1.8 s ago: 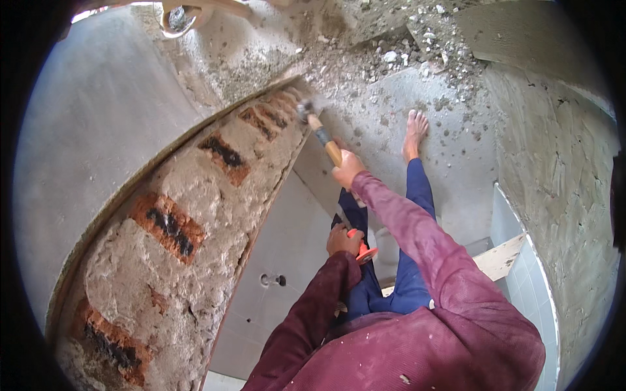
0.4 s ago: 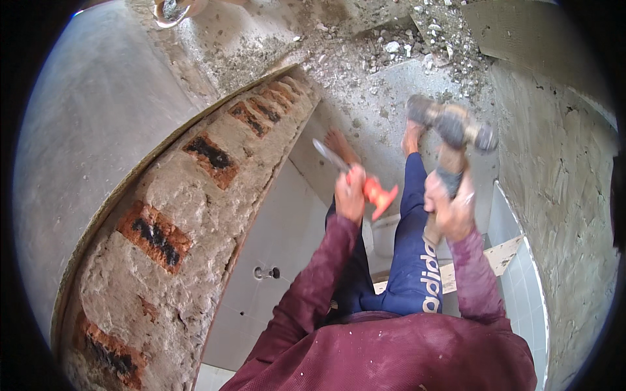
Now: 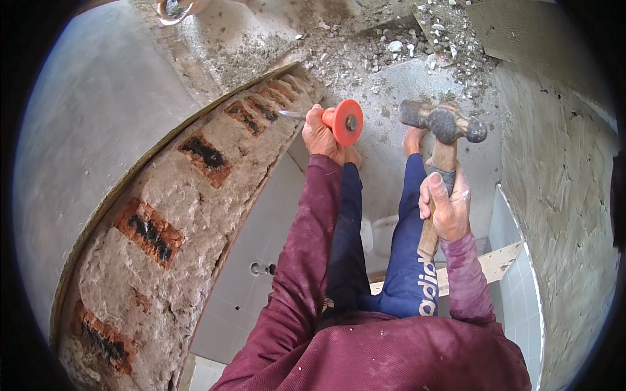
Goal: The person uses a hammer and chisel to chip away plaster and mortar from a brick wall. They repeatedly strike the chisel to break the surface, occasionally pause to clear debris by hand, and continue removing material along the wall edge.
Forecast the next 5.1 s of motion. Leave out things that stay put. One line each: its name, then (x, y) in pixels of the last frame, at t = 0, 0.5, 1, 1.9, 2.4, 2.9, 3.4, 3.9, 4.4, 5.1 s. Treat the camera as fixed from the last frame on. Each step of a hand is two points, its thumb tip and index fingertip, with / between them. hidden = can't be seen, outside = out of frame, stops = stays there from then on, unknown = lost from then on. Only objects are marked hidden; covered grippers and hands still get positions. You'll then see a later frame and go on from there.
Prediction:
ball-peen hammer with wooden handle: (443, 158) (475, 148) (490, 161) (488, 139) (488, 133) (444, 136) (382, 130) (390, 132) (430, 141) (395, 146)
chisel with orange hand guard: (328, 119) (323, 103) (320, 107) (317, 109) (322, 98) (319, 100) (316, 105) (317, 112) (313, 109) (310, 119)
left hand: (313, 105)/(323, 109) (308, 91)/(317, 95) (304, 96)/(312, 98) (302, 97)/(310, 101) (306, 88)/(314, 91) (302, 91)/(312, 92) (303, 98)/(312, 97) (301, 99)/(313, 97) (299, 99)/(310, 101) (290, 109)/(303, 106)
right hand: (436, 174)/(431, 164) (486, 165)/(451, 140) (487, 173)/(449, 151) (491, 156)/(450, 143) (483, 142)/(442, 126) (460, 140)/(427, 137) (375, 156)/(377, 159) (389, 137)/(383, 151) (420, 151)/(405, 156) (386, 156)/(385, 171)

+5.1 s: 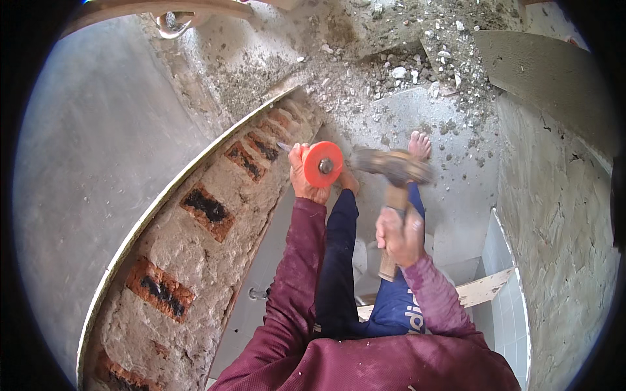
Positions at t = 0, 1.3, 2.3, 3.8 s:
ball-peen hammer with wooden handle: (395, 198) (369, 195) (390, 173) (451, 207)
chisel with orange hand guard: (311, 159) (307, 168) (315, 140) (311, 142)
left hand: (291, 147)/(305, 145) (301, 149)/(310, 151) (297, 131)/(309, 126) (290, 133)/(306, 126)
right hand: (386, 211)/(384, 222) (359, 209)/(368, 203) (388, 184)/(383, 194) (444, 218)/(410, 204)

